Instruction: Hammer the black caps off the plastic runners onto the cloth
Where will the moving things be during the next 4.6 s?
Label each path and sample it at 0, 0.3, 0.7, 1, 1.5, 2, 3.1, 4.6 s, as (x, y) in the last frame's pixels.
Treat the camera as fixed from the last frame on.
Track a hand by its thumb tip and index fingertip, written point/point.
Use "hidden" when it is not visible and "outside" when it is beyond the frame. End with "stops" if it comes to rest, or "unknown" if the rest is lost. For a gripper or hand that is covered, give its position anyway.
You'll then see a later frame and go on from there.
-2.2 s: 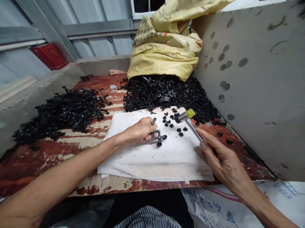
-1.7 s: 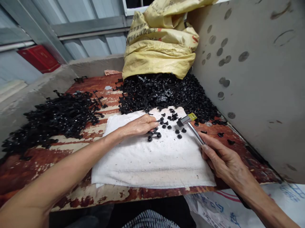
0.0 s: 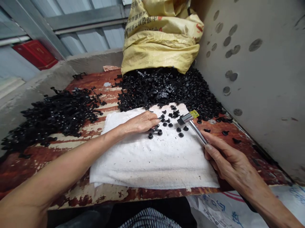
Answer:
hammer with yellow and black tips: (201, 137) (200, 136) (183, 125) (182, 122) (191, 119) (184, 124) (186, 146) (210, 143)
black plastic runner: (154, 129) (155, 128) (154, 129) (155, 129) (154, 128) (156, 128) (167, 142) (159, 131)
left hand: (159, 122)/(151, 125) (159, 122)/(150, 124) (159, 123)/(152, 126) (160, 124)/(152, 125) (159, 123)/(151, 124) (160, 123)/(153, 126) (168, 143)/(162, 150) (162, 129)/(156, 135)
right hand: (206, 144)/(197, 132) (204, 143)/(195, 129) (194, 134)/(180, 118) (194, 131)/(181, 115) (196, 131)/(186, 112) (197, 134)/(184, 118) (178, 146)/(179, 153) (201, 141)/(207, 150)

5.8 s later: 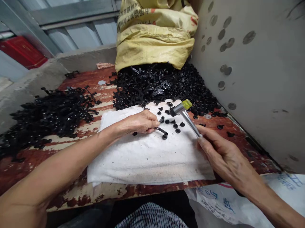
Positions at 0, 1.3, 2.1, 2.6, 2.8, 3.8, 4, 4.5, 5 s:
hammer with yellow and black tips: (198, 134) (184, 130) (219, 133) (218, 132) (215, 132) (230, 136) (230, 137) stops
left hand: (159, 126)/(150, 131) (156, 125)/(149, 133) (147, 108)/(149, 110) (135, 100)/(136, 96) (128, 101)/(130, 94) (171, 128)/(166, 132) (168, 130)/(165, 132) (171, 132)/(170, 136) (170, 131)/(171, 134)
right hand: (198, 139)/(191, 130) (191, 137)/(180, 124) (219, 129)/(211, 126) (217, 131)/(211, 127) (213, 132)/(209, 126) (222, 133)/(217, 132) (221, 134)/(217, 133) (223, 136)/(219, 134) (221, 136)/(220, 135)

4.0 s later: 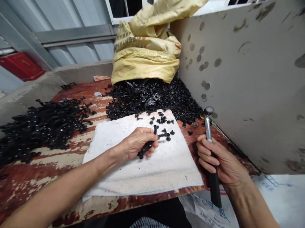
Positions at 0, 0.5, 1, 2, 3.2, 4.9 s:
hammer with yellow and black tips: (210, 143) (212, 144) (211, 144) (211, 144) (212, 157) hidden
black plastic runner: (154, 138) (155, 141) (156, 141) (157, 140) (156, 142) (162, 141)
left hand: (158, 138)/(155, 140) (161, 140)/(160, 144) (161, 139)/(161, 142) (162, 140)/(161, 142) (161, 141)/(160, 142) (164, 140)/(160, 148)
right hand: (203, 141)/(200, 140) (205, 142)/(202, 140) (203, 142)/(203, 142) (203, 143)/(203, 142) (208, 164)/(204, 139) unknown

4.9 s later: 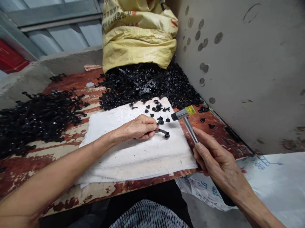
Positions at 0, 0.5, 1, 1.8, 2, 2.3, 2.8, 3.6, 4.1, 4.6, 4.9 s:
hammer with yellow and black tips: hidden (198, 142) (197, 142) (188, 126) (191, 127) (182, 128) (184, 129) (195, 143) (197, 143) (201, 145) (201, 150)
black plastic runner: (156, 128) (158, 129) (159, 129) (155, 130) (155, 129) (155, 128) (157, 128) (135, 130) (135, 130) (138, 127) (141, 124)
left hand: (158, 127)/(154, 135) (159, 127)/(155, 135) (159, 128)/(155, 133) (156, 129)/(152, 133) (156, 129)/(152, 133) (156, 130)/(154, 133) (157, 130)/(155, 133) (127, 133)/(127, 140) (141, 129)/(134, 128) (146, 137)/(141, 126) (146, 139)/(143, 129)

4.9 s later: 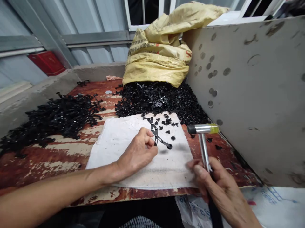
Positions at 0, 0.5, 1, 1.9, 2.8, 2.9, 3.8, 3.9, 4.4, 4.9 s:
hammer with yellow and black tips: (207, 168) (193, 167) (192, 170) (211, 166) (209, 164) (211, 162) (210, 163) (210, 163) (206, 162) (208, 155)
black plastic runner: (156, 135) (164, 152) (169, 148) (177, 154) (171, 150) (170, 148) (171, 146) (171, 146) (171, 147) (169, 146)
left hand: (156, 149)/(154, 139) (163, 171)/(164, 161) (168, 144)/(165, 152) (176, 154)/(169, 158) (170, 142)/(168, 149) (169, 140)/(168, 147) (169, 140)/(169, 145) (169, 140)/(169, 145) (168, 141)/(169, 146) (168, 143)/(167, 147)
right hand: (193, 163)/(191, 166) (181, 161)/(186, 167) (184, 165)/(183, 176) (202, 159)/(202, 165) (203, 158)/(200, 157) (203, 158)/(203, 158) (202, 157)/(201, 158) (203, 158)/(201, 157) (201, 159)/(194, 151) (208, 163)/(204, 139)

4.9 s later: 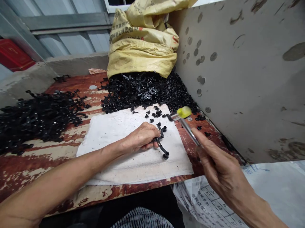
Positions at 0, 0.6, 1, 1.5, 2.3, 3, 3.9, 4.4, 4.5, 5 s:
hammer with yellow and black tips: (197, 143) (195, 145) (177, 141) (172, 136) (186, 135) (181, 141) (196, 143) (196, 142) (196, 142) (190, 144)
black plastic runner: (158, 139) (158, 140) (164, 161) (154, 145) (145, 129) (145, 130) (149, 128) stops
left hand: (159, 135)/(157, 140) (161, 135)/(159, 141) (169, 153)/(161, 161) (159, 140)/(155, 142) (148, 126)/(145, 129) (148, 125)/(145, 126) (153, 123)/(150, 123) stops
right hand: (197, 151)/(193, 128) (190, 146)/(182, 132) (169, 142)/(174, 148) (164, 136)/(167, 141) (185, 139)/(185, 142) (180, 145)/(177, 146) (190, 140)/(196, 148) (191, 140)/(196, 148) (191, 140)/(196, 148) (188, 144)/(183, 137)

